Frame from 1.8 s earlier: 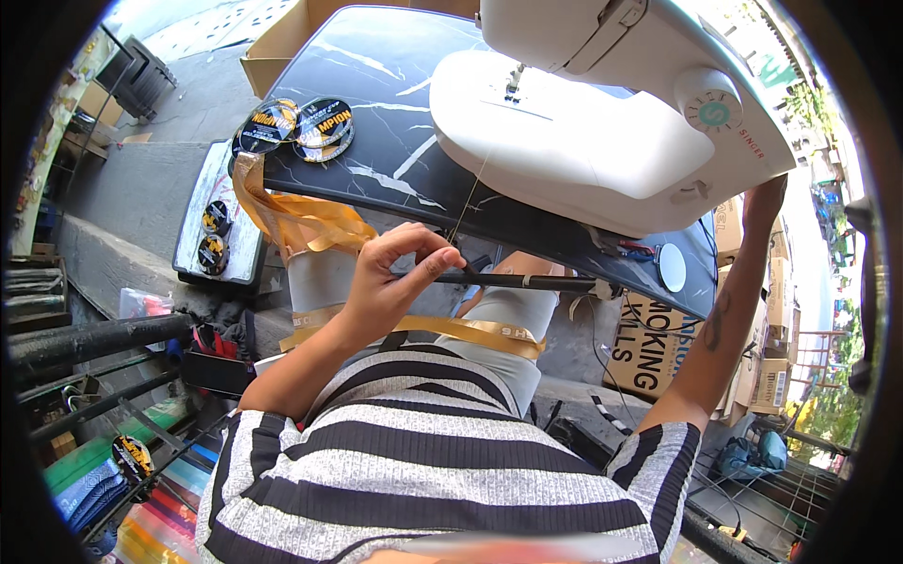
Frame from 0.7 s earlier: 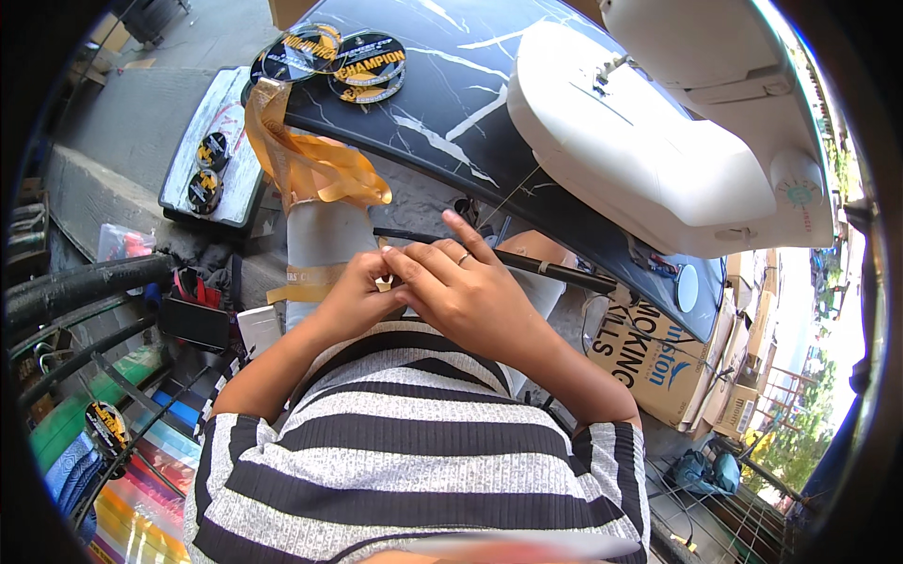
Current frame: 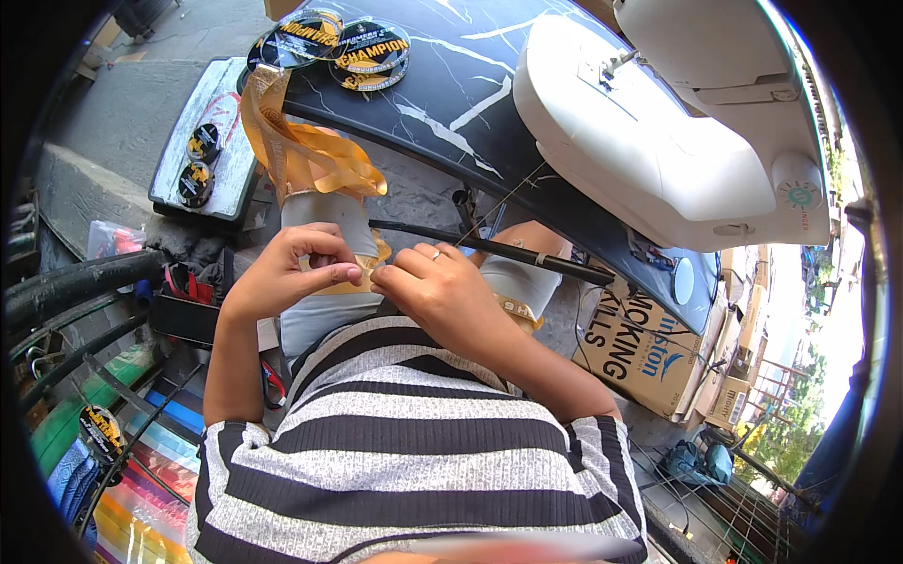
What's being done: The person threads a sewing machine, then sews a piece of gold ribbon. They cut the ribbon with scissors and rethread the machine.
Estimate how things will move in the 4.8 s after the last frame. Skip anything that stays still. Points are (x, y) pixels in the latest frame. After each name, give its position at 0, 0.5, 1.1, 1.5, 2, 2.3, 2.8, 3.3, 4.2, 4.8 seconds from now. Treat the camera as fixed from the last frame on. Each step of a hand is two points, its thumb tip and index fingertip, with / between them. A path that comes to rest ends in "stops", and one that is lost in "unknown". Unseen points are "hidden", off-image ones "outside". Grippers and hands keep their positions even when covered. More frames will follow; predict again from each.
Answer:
thin sewing thread: (499, 204) (490, 202) (531, 234) (624, 297) (608, 79) (619, 85) stops
left hand: (360, 277)/(354, 275) (404, 238)/(401, 244) (524, 292)/(561, 201) (570, 311)/(612, 257) (541, 322)/(582, 302) (550, 136)/(574, 127) (609, 70)/(611, 61) (602, 76)/(611, 60) (604, 74)/(612, 67) (607, 71)/(606, 65)
right hand: (385, 294)/(382, 278) (447, 266)/(442, 244) (539, 279)/(541, 261) (665, 315)/(664, 296) (615, 90)/(618, 92) (627, 95)/(630, 98) (618, 98)/(624, 97) (620, 102)/(628, 100) stops

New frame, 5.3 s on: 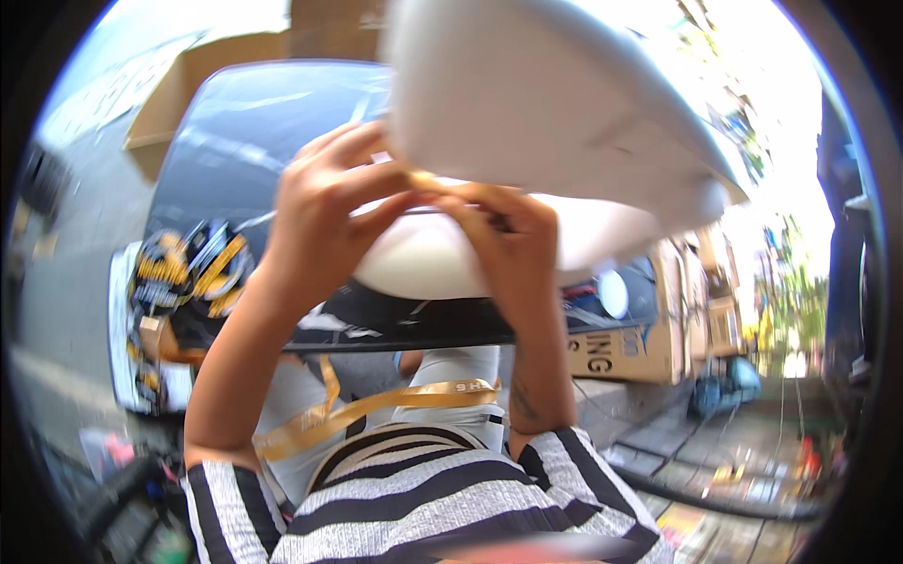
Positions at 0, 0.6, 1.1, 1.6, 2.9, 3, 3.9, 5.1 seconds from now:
thin sewing thread: (427, 197) (426, 178) (430, 183) (448, 186) (442, 183) (442, 182) (440, 178) (418, 208)
left hand: (412, 198)/(419, 182) (399, 173)/(388, 160) (416, 183)/(401, 164) (418, 178)/(420, 162) (415, 184)/(426, 172) (415, 183)/(426, 173) (432, 181)/(423, 169) (396, 234)/(406, 224)
right hand: (443, 204)/(443, 194) (433, 195)/(442, 186) (442, 197)/(447, 188) (455, 196)/(463, 190) (457, 191)/(464, 186) (457, 191)/(464, 185) (452, 191)/(458, 178) (751, 213)/(735, 182)

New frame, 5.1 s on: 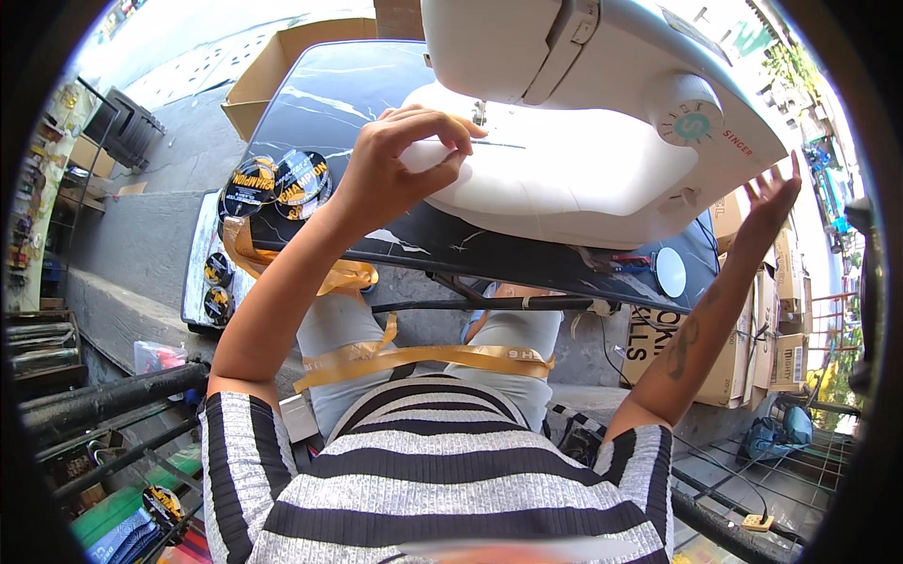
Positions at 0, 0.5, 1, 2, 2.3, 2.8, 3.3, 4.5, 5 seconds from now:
thin sewing thread: (473, 141) (470, 146) (471, 147) (476, 148) (458, 124) hidden hidden hidden hidden
left hand: (453, 162)/(461, 153) (453, 164)/(464, 155) (453, 165)/(465, 155) (461, 162)/(466, 155) (438, 127)/(442, 122) (487, 35)/(492, 32) (457, 32)/(455, 25) (469, 90)/(464, 63) (463, 74)/(442, 68)
right hand: (799, 182)/(788, 160) (761, 151)/(760, 131) (764, 146)/(755, 128) (562, 71)/(548, 59) (590, 73)/(585, 55) (575, 77)/(557, 71) (555, 99)/(531, 92) (493, 80)/(490, 70) (480, 68)/(478, 58)

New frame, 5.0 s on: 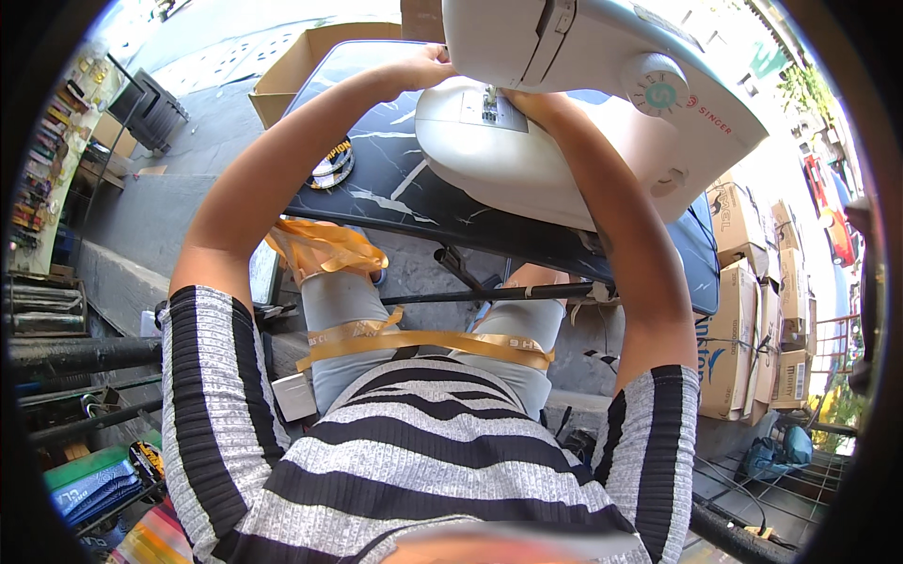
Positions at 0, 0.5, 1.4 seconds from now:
gold printed ribbon strip: (429, 337) (429, 337) (401, 340)
left hand: (478, 73)/(460, 68) (495, 64)/(484, 60) (240, 158)/(244, 145)
right hand: (494, 70)/(493, 60) (520, 88)/(520, 80) (478, 336)/(476, 339)

